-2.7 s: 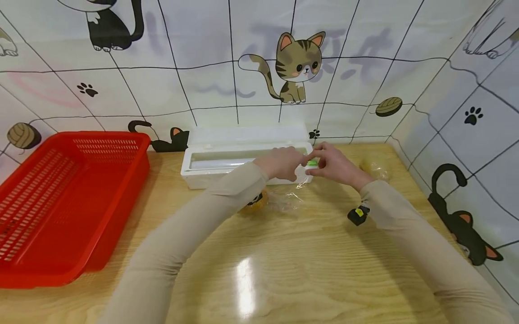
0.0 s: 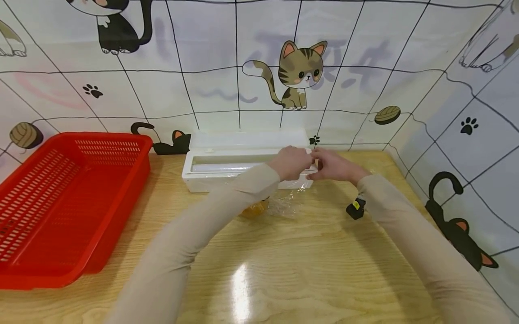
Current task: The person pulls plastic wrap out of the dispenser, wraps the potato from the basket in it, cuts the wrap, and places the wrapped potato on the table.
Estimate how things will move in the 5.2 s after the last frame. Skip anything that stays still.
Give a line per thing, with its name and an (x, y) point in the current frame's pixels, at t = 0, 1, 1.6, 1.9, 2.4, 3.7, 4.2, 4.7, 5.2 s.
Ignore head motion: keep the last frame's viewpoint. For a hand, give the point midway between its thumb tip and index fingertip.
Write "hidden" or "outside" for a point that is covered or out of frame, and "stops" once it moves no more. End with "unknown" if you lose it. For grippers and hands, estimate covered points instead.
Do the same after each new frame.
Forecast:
clear plastic wrap sheet: (280, 202) (280, 202) (280, 202) (280, 202) (280, 202) (280, 202) (252, 191) (253, 194) (253, 197)
green slide cutter: hidden (221, 168) (188, 170) (186, 169) (188, 169) hidden hidden hidden (187, 169)
left hand: (303, 171) (222, 170) (194, 172) (190, 171) (191, 171) (237, 171) (239, 175) (241, 181) (249, 190)
right hand: (310, 173) (310, 174) (310, 175) (310, 174) (310, 173) (278, 169) (267, 179) (264, 177) (265, 187)

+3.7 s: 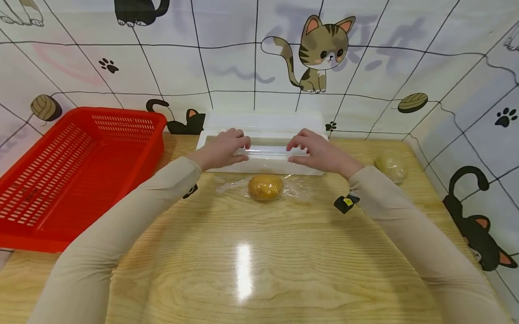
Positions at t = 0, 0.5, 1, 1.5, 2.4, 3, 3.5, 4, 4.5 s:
clear plastic wrap sheet: (266, 177) (265, 177) (266, 180) (266, 183) (266, 185) (267, 186) (268, 186) (270, 187) (277, 188)
left hand: (250, 156) (253, 160) (254, 167) (262, 175) (264, 182) (257, 186) (252, 196) (255, 191) (273, 189)
right hand: (293, 156) (281, 165) (278, 163) (279, 173) (277, 187) (279, 189) (282, 202) (291, 193) (286, 186)

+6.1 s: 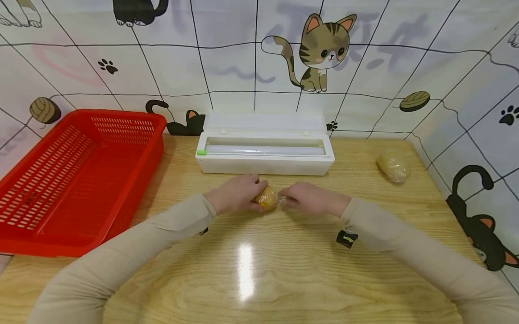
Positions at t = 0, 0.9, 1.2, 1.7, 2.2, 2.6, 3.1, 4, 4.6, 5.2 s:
left hand: (268, 199) (268, 198) (269, 197) (268, 197) (272, 200) (271, 200) (272, 199) (271, 200) (261, 196) (268, 188)
right hand: (284, 201) (286, 198) (281, 198) (285, 204) (286, 201) (285, 199) (286, 198) (284, 183) (272, 186) (267, 193)

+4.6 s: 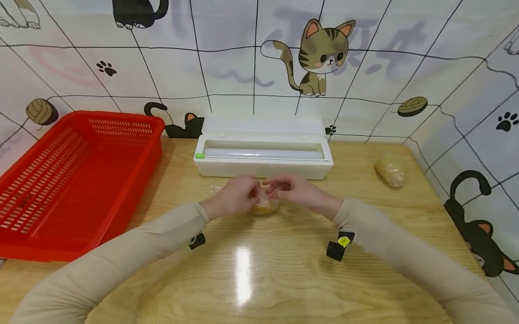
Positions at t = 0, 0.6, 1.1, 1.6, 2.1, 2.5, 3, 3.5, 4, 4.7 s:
yellow-brown potato: (264, 202) (261, 204) (260, 202) (260, 203) (256, 198) (252, 199) (254, 200) (254, 201) (256, 200) (257, 198)
clear plastic wrap sheet: (264, 197) (261, 200) (261, 198) (259, 200) (255, 197) (242, 199) (242, 199) (242, 203) (253, 200) (258, 198)
left hand: (260, 200) (266, 191) (260, 202) (260, 198) (251, 200) (231, 199) (226, 204) (237, 205) (241, 207) (254, 207)
right hand: (270, 190) (266, 197) (268, 194) (259, 195) (250, 200) (250, 199) (252, 199) (253, 203) stops

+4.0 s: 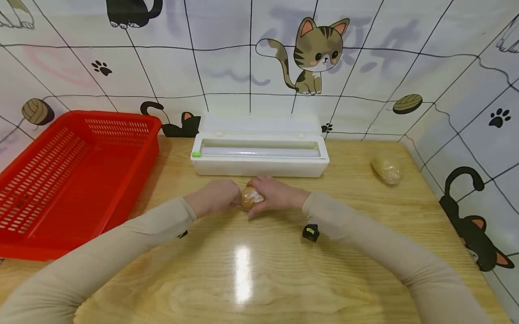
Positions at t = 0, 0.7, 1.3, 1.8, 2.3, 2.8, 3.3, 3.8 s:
left hand: (238, 205) (251, 206) (259, 209) (261, 205) (268, 211) (254, 195) (244, 188) (243, 187)

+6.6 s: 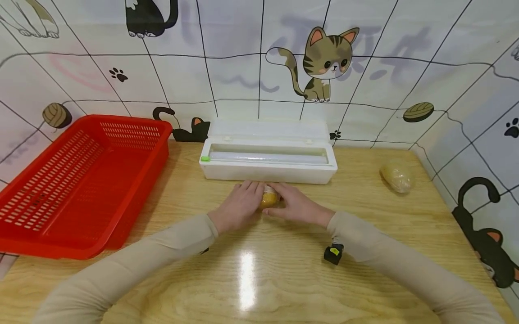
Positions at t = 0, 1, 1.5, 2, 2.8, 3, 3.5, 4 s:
yellow-brown potato: (268, 196) (271, 197) (272, 195) (277, 216) (271, 208) stops
clear plastic wrap sheet: (268, 193) (271, 196) (272, 193) (277, 215) (271, 207) (270, 210) stops
left hand: (265, 199) (273, 197) (276, 194) (280, 208) (280, 212) (271, 215) stops
right hand: (268, 197) (270, 197) (275, 196) (283, 207) (277, 215) (275, 214) (271, 219) (272, 219)

